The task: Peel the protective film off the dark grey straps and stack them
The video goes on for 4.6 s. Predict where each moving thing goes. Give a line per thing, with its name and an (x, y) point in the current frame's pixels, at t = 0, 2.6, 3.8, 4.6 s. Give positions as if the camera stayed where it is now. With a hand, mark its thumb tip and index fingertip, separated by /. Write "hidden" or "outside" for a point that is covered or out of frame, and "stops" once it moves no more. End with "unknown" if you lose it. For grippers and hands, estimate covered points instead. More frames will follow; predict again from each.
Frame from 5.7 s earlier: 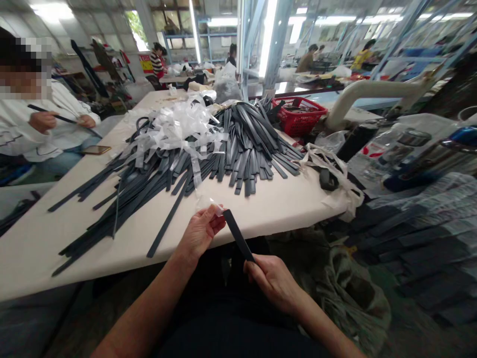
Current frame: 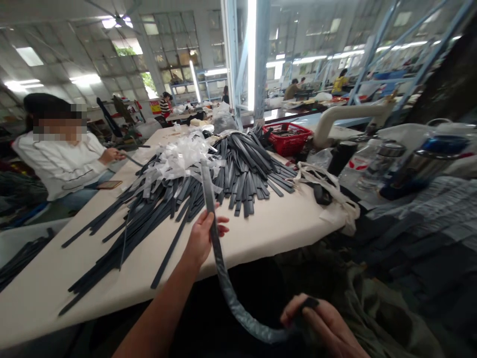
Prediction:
clear plastic film sleeve: hidden hidden (206, 180) (195, 194)
left hand: (213, 210)/(216, 205) (252, 287)/(256, 270) (236, 264)/(243, 262) (206, 216)/(209, 219)
right hand: (303, 304)/(288, 315) (380, 217)/(372, 198) (219, 192)/(219, 189) (211, 218)/(207, 220)

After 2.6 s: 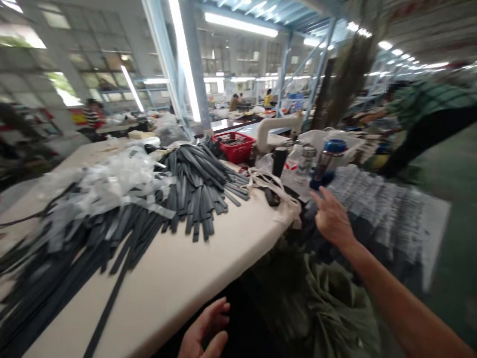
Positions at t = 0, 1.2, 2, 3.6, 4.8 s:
clear plastic film sleeve: hidden (148, 207) (129, 232) (136, 248) (147, 272)
left hand: (218, 332)/(222, 302) (193, 316)/(204, 305) (150, 257)/(154, 260) (172, 268)/(172, 273) (189, 296)/(191, 299)
right hand: (311, 209)/(303, 194) (168, 218)/(168, 213) (155, 260)/(150, 264) unknown

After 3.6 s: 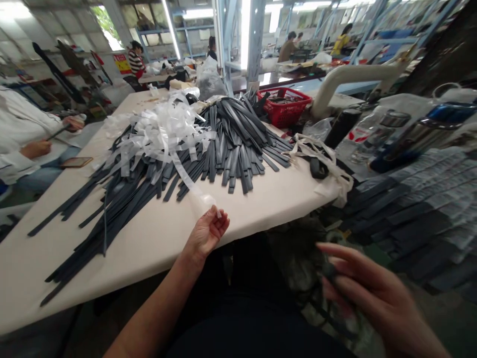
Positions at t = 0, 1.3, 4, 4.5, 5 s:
clear plastic film sleeve: (190, 185) (199, 204) (222, 208) (231, 216) (236, 267)
dark grey strap: hidden (245, 245) (241, 234) (248, 236) (232, 260)
left hand: (216, 207)/(217, 211) (231, 230)/(230, 233) (270, 267)/(272, 267) (266, 265)/(271, 259) (204, 190)/(210, 185)

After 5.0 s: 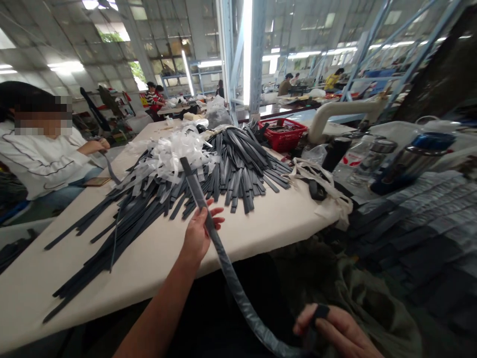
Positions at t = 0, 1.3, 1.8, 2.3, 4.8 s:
clear plastic film sleeve: (236, 288) (401, 315) (404, 215) hidden hidden
dark grey strap: (232, 280) (413, 329) (397, 218) hidden hidden

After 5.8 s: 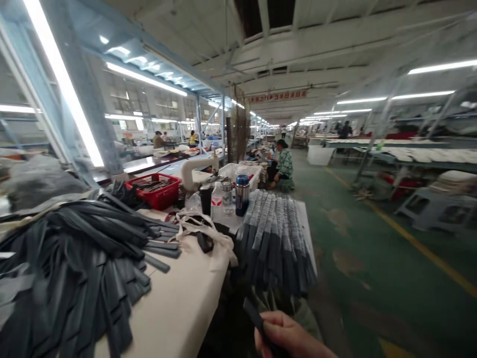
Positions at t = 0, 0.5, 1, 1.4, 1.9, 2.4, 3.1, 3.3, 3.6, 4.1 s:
dark grey strap: (257, 320) (246, 330) (248, 348) outside outside outside outside outside outside outside
right hand: (256, 316)/(255, 347) (251, 329)/(245, 355) outside outside outside outside outside outside outside outside

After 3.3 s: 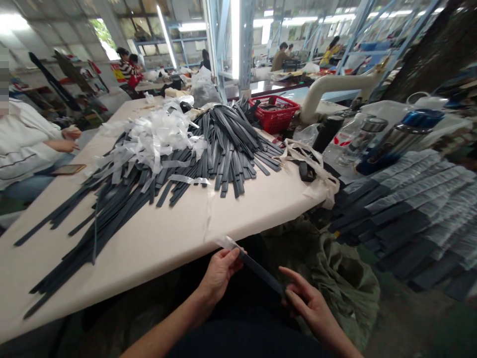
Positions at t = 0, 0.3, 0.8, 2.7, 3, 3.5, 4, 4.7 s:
dark grey strap: (265, 275) (250, 259) (248, 258) (248, 246) (263, 251) (261, 248) (278, 239) (293, 268)
clear plastic film sleeve: (209, 221) (208, 207) (218, 221) (230, 227) (251, 240) (254, 229) (270, 222) (295, 282)
left hand: (241, 249)/(243, 251) (260, 268)/(264, 270) (269, 277)/(273, 278) (263, 263)/(266, 255) (232, 221)/(230, 216) unknown
right hand: (284, 286)/(276, 266) (269, 279)/(262, 254) (277, 283)/(270, 260) (286, 282)/(285, 297) unknown

